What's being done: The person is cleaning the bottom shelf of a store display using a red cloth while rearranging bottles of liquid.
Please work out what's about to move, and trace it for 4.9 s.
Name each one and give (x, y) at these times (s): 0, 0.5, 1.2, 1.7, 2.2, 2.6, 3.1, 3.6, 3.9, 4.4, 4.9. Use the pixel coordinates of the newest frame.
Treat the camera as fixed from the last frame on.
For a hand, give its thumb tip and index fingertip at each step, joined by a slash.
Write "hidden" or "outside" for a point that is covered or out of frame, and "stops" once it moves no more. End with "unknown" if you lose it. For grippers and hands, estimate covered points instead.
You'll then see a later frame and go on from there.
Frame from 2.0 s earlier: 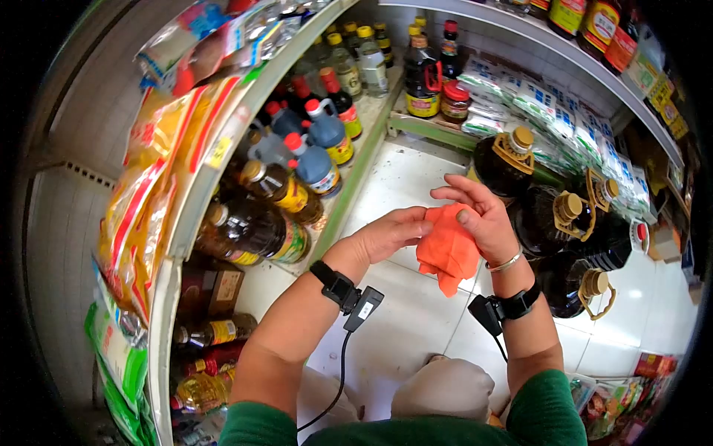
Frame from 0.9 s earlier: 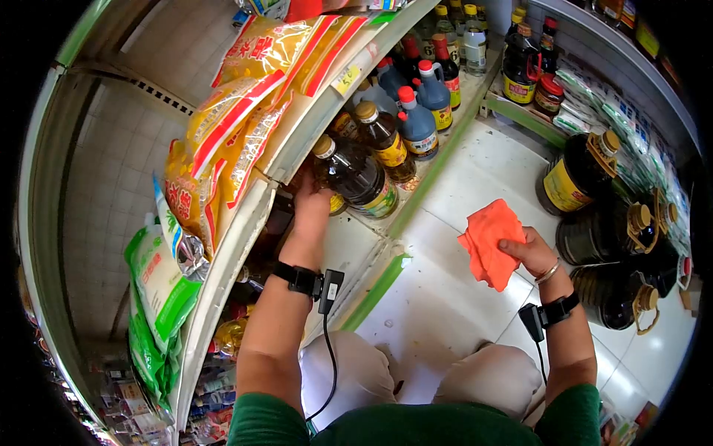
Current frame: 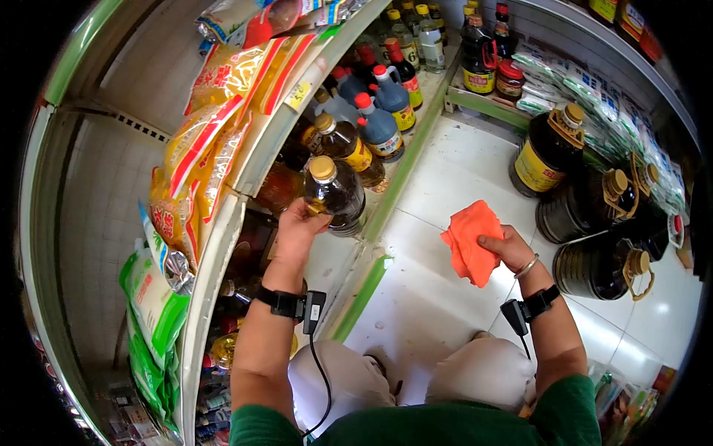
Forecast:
red cloth: (472, 241) (527, 238) (554, 191) (511, 207) (510, 205) (510, 203) (511, 202) (512, 203) (574, 196) (595, 204) (552, 194)
wide dark oil bottle with gold cap: (334, 195) (433, 233) (513, 244) (500, 246) stops
yellow oil bottle with red cap: (280, 187) (280, 187) (280, 187) (280, 187) (280, 187) (301, 183) (316, 195) (357, 223) (434, 213) (520, 189) (529, 182)
left hand: (329, 211)/(325, 197) (407, 250)/(413, 231) (502, 250)/(503, 234) (397, 208)/(396, 195) (247, 182)/(234, 180) (258, 165)/(247, 164) (310, 201)/(294, 186) (329, 243)/(314, 216) (435, 219)/(428, 190) (532, 190)/(532, 168) (535, 187)/(534, 163)
right hand: (480, 235)/(475, 235) (534, 232)/(529, 228) (551, 207)/(552, 202) (519, 227)/(519, 210) (517, 223)/(518, 211) (516, 222)/(517, 210) (516, 222)/(518, 211) (517, 220)/(519, 209) (575, 208)/(578, 194) (595, 218)/(600, 204) (552, 207)/(554, 195)

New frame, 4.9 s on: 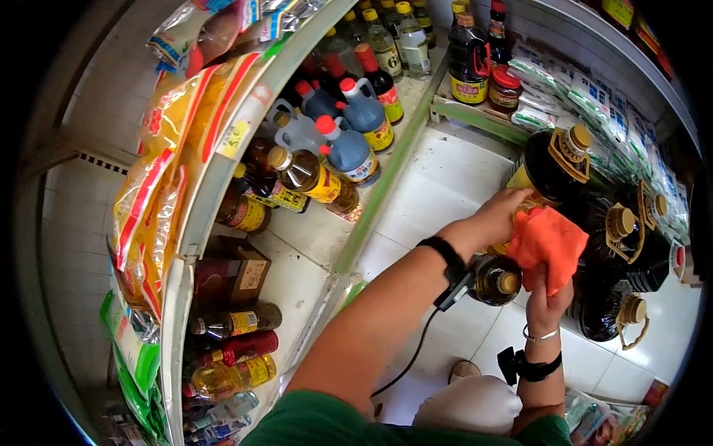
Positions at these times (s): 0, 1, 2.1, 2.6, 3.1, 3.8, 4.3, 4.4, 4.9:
red cloth: (546, 245) (502, 254) (554, 260) stops
yellow oil bottle with red cap: (521, 212) (515, 228) stops
slim brown bottle with gold cap: (314, 180) (315, 188) (472, 228) (482, 220) (472, 224) stops
dark sauce bottle with yellow cap: (275, 191) (275, 191) (275, 191) (275, 191) (275, 191) (275, 194) (284, 233) (307, 258) (479, 296)
left hand: (527, 224)/(529, 194) (298, 179)/(276, 159) (478, 233)/(474, 209) (484, 226)/(483, 198) (375, 221)/(369, 205) (265, 166)/(256, 164) (293, 229)/(279, 209) (316, 258)/(305, 232) (486, 303)/(486, 286)
right hand: (544, 262)/(549, 247) (506, 278)/(515, 254) (560, 278)/(571, 256) (561, 273)/(571, 255) stops

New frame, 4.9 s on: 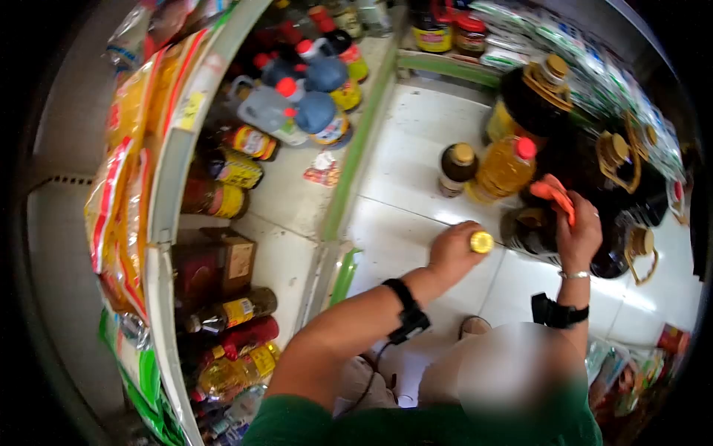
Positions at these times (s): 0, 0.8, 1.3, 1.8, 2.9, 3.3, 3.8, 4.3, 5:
red cloth: (554, 195) (555, 197) (557, 197) (557, 197) (553, 195) (553, 194) (560, 194) (521, 191) (254, 246)
dark sauce bottle with yellow cap: (477, 242) (488, 227) (483, 230) stops
dark sauce bottle with yellow cap: (233, 168) (233, 168) (233, 168) (235, 168) (439, 232) (451, 226) (463, 228) (445, 230) (445, 230)
left hand: (485, 249)/(482, 231) (479, 233)/(477, 201) (212, 157)/(200, 156) (209, 145)/(190, 140) (442, 237)/(434, 216) (457, 231)/(450, 215) (455, 236)/(454, 213) (394, 236)/(390, 206) (238, 242)/(244, 222)
right hand: (562, 205)/(570, 190) (565, 205)/(571, 189) (567, 204)/(573, 188) (566, 203)/(573, 189) (563, 204)/(571, 191) (565, 205)/(570, 189) (568, 205)/(576, 190) (568, 157)/(540, 155) (323, 237)/(327, 210)

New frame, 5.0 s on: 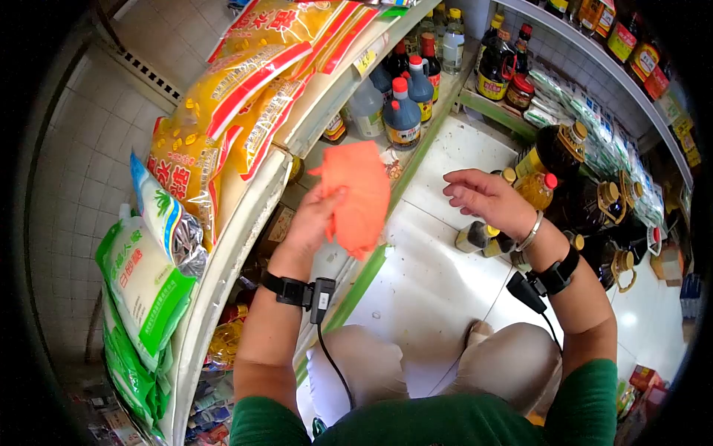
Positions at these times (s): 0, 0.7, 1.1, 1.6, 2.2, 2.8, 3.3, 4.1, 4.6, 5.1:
red cloth: (355, 196) (327, 219) (324, 215) (321, 207) stops
yellow oil bottle with red cap: (294, 169) (294, 169) (294, 169) (294, 169) (294, 169) (293, 154) (325, 157) (446, 198) (467, 199) (457, 195)
left hand: (346, 187)/(350, 173) (336, 213)/(319, 193) (329, 202)/(310, 196) (306, 183)/(292, 180) (258, 181)/(236, 173) (273, 141)/(248, 131) (339, 161)/(323, 137) (460, 199)/(454, 163) (482, 197)/(468, 173) (430, 192)/(423, 169)
right hand: (454, 190)/(444, 178) (412, 271)/(411, 264) (425, 272)/(421, 267) (430, 273)/(427, 266) (432, 271)/(429, 264) (436, 273)/(432, 264) (441, 279)/(437, 270) (448, 285)/(445, 278) (513, 260)/(502, 249) (468, 201)/(465, 164)

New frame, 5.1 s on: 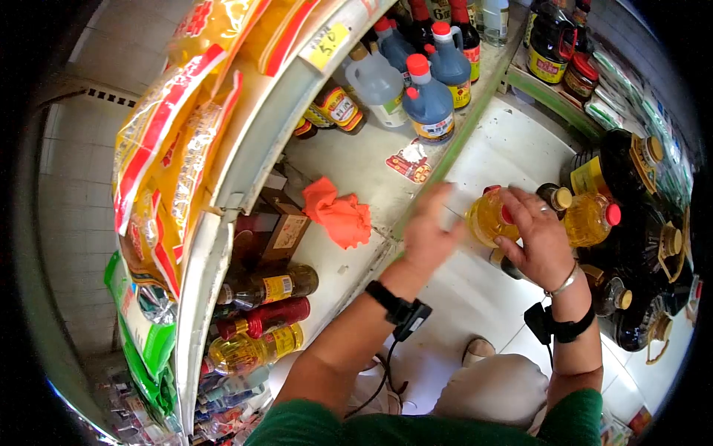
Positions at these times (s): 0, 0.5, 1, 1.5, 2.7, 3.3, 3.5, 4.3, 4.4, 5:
red cloth: (338, 213) (339, 211) (329, 193) (330, 209) (331, 202) (316, 178) (319, 178) (334, 182) (339, 182) (323, 180)
left hand: (457, 214)/(450, 183) (337, 205)/(327, 205) (314, 168)/(308, 168) (303, 179)/(299, 174) (316, 175)/(318, 172) (303, 149)/(303, 144) (299, 143)/(300, 141) (322, 146)/(320, 143) (327, 139)/(323, 136) (311, 156)/(308, 153)
right hand: (503, 239)/(505, 189) (487, 213)/(489, 196) (490, 209)/(486, 192) (490, 210)/(483, 188) (492, 209)/(487, 190) stops

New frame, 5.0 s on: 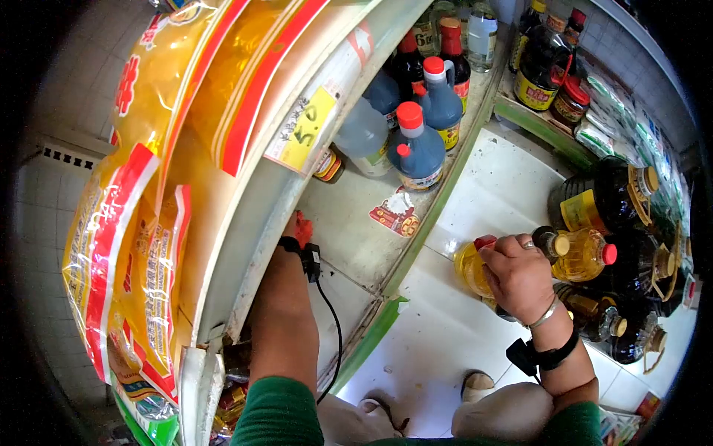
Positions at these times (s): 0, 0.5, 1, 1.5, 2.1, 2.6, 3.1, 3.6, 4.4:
red cloth: (302, 229) (336, 223) (322, 242) (348, 253) (313, 236) (293, 229) (312, 258) (307, 250) (312, 243)
yellow oil bottle with red cap: (477, 265) (476, 274) (479, 274) (475, 274) (475, 268) (475, 261) (483, 272) (487, 279) (476, 269)
left hand: (287, 203)/(284, 200) (332, 216)/(341, 195) (294, 216)/(286, 208) (340, 237)/(337, 219) (321, 243)/(312, 242) (275, 203)/(267, 202) (294, 230)/(286, 227) (290, 233)/(280, 220) (319, 246)/(317, 234)

